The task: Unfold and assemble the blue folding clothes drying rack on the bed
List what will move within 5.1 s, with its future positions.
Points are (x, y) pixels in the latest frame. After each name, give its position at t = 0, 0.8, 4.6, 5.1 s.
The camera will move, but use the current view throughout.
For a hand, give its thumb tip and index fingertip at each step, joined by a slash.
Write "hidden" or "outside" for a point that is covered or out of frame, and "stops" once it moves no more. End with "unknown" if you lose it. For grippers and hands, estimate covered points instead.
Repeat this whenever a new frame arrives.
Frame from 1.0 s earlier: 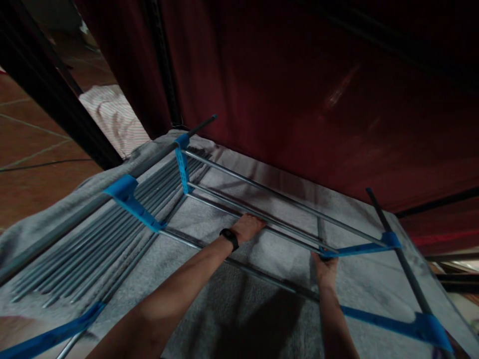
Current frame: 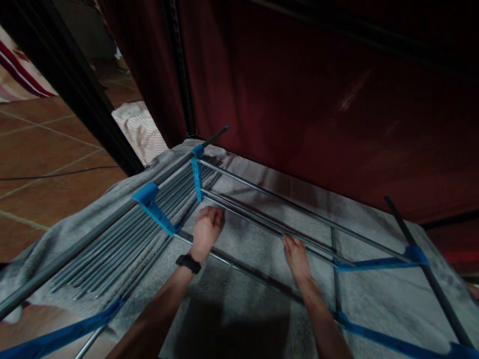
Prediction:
metal drying rack with blue brackets: (258, 239) (260, 241) (264, 243) (266, 245)
left hand: (219, 216)/(222, 215) (203, 204)/(204, 202) unknown
right hand: (285, 243)/(279, 235) (286, 246)/(280, 238) (343, 271)/(339, 264) (341, 272)/(340, 264)

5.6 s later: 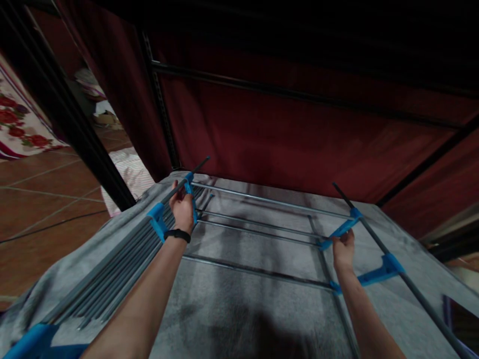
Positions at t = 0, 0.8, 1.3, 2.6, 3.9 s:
right hand: (332, 236)/(341, 227) (336, 228)/(346, 222) stops

